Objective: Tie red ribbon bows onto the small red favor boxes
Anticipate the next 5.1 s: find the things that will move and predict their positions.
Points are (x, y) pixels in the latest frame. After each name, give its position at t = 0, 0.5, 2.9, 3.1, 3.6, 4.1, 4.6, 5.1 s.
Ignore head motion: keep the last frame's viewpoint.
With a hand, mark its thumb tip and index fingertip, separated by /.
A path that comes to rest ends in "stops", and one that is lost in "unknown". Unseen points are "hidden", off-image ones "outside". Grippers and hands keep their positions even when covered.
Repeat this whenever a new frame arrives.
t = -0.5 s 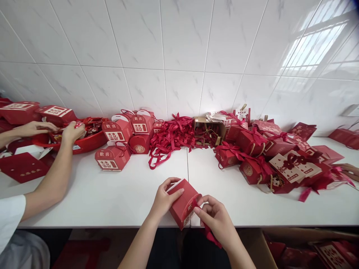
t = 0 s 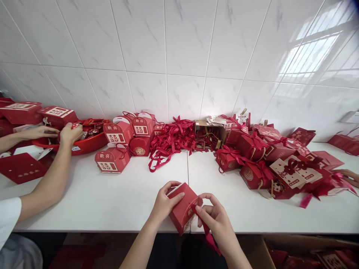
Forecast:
small red favor box with cream characters: (183, 207) (183, 208) (188, 211) (187, 212) (192, 218) (193, 218) (192, 219) (191, 216)
red satin ribbon: (206, 226) (207, 230) (205, 225) (198, 220) (193, 211) (188, 195) (185, 195) (180, 196)
left hand: (184, 192)/(181, 186) (183, 192)/(181, 187) (186, 192)/(181, 191) (186, 193)/(181, 192) (182, 194)/(183, 186) (178, 199)/(184, 199) (184, 193)/(183, 205) (148, 188)/(148, 194)
right hand: (198, 204)/(198, 200) (193, 203)/(193, 204) (260, 255)/(235, 251) (200, 205)/(202, 204) (185, 192)/(190, 192) (185, 197)/(189, 194) (184, 196)/(191, 196) (211, 194)/(210, 196)

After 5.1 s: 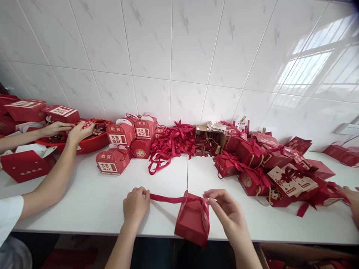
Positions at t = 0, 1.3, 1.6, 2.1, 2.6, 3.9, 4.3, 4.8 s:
small red favor box with cream characters: (192, 219) (191, 215) (191, 214) (190, 211) stops
red satin ribbon: (181, 200) (200, 207) (194, 206) (191, 204) (190, 205) (193, 201) (191, 197) (191, 197)
left hand: (148, 190)/(148, 196) (180, 196)/(166, 204) (179, 200)/(167, 209) (176, 199)/(168, 211) (176, 203)/(179, 215) (169, 213)/(171, 217) (173, 211)/(174, 205) (164, 197)/(163, 199)
right hand: (211, 198)/(210, 200) (209, 199)/(216, 209) (205, 202)/(214, 214) (203, 198)/(203, 210) (204, 199)/(202, 213) (221, 205)/(215, 212) (206, 214)/(199, 214) (223, 202)/(215, 199)

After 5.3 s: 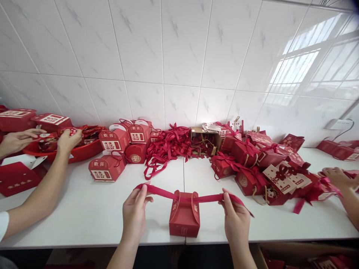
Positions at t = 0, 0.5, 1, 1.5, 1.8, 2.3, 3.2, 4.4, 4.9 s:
red satin ribbon: (186, 199) (186, 202) (185, 202) (187, 180) (188, 178) (185, 185) (186, 203) stops
left hand: (148, 186)/(148, 188) (168, 162)/(167, 160) (177, 159)/(179, 160) (189, 176)/(186, 165) (189, 178)/(186, 165) (183, 174)/(184, 167) (139, 206)/(140, 202) (181, 203)/(174, 202) (181, 205)/(165, 212)
right hand: (226, 194)/(223, 191) (221, 166)/(216, 163) (210, 159)/(207, 160) (192, 184)/(185, 176) (192, 182)/(184, 176) (198, 183)/(183, 182) (234, 207)/(232, 209) (198, 203)/(196, 195) (201, 199)/(208, 211)

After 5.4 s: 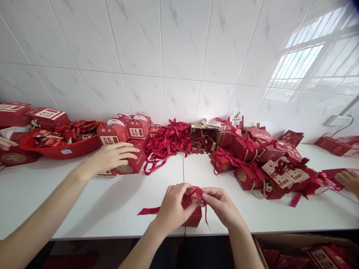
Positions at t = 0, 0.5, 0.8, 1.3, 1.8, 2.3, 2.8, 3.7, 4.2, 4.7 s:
small red favor box with cream characters: (191, 208) (190, 209) (187, 209) (187, 210) (184, 215) stops
red satin ribbon: (194, 193) (190, 193) (187, 193) (189, 193) (187, 193) (189, 192) (187, 191) (187, 195) (188, 201) (187, 201)
left hand: (195, 200)/(193, 194) (186, 192)/(187, 189) (179, 202)/(182, 193) (180, 196)/(171, 206) (196, 181)/(196, 193) (185, 197)/(188, 196) (182, 199)/(186, 197) (185, 203)/(186, 200) (183, 199)/(185, 202) (183, 199)/(187, 201)
right hand: (203, 194)/(196, 197) (193, 198)/(188, 189) (192, 194)/(190, 200) (191, 194)/(188, 200) (187, 199)/(183, 202) (189, 193)/(188, 202) (189, 198)/(185, 195) (189, 198)/(186, 204) (198, 199)/(195, 199) (193, 198)/(191, 190)

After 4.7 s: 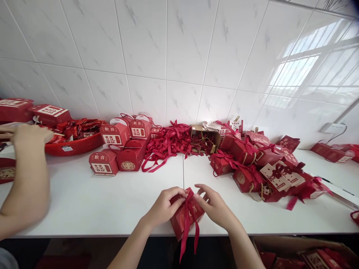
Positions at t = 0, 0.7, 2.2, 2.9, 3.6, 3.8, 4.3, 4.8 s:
red satin ribbon: (188, 200) (186, 204) (185, 209) (186, 202) stops
left hand: (184, 198)/(188, 200) (177, 199)/(184, 199) (183, 199)/(181, 204) (191, 197)/(186, 201) (189, 206)/(186, 202) (190, 203)/(187, 201) stops
right hand: (194, 197)/(192, 191) (193, 201)/(186, 201) (195, 206)/(180, 213) (195, 203)/(191, 206) (199, 193)/(202, 196) (196, 196)/(195, 191) (196, 193)/(197, 196) (199, 194)/(201, 193)

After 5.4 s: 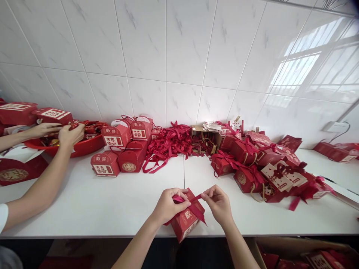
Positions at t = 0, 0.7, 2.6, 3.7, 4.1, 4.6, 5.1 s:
small red favor box with cream characters: (186, 216) (182, 219) (261, 126) stops
red favor box with gold emblem: (132, 158) (132, 158) (132, 158) (158, 169) (186, 198) stops
red satin ribbon: hidden hidden hidden hidden (152, 166) (160, 192) (180, 226)
left hand: (190, 203)/(187, 204) (188, 196)/(180, 203) (164, 188)/(162, 184) (158, 182)/(141, 163) (160, 177)/(160, 169) (160, 214)/(161, 219) (82, 120)/(93, 134)
right hand: (203, 193)/(211, 199) (198, 196)/(196, 194) (258, 155)/(255, 154) (199, 201)/(197, 205) (201, 202)/(198, 204) (198, 233)/(197, 242) (203, 225)/(193, 226)

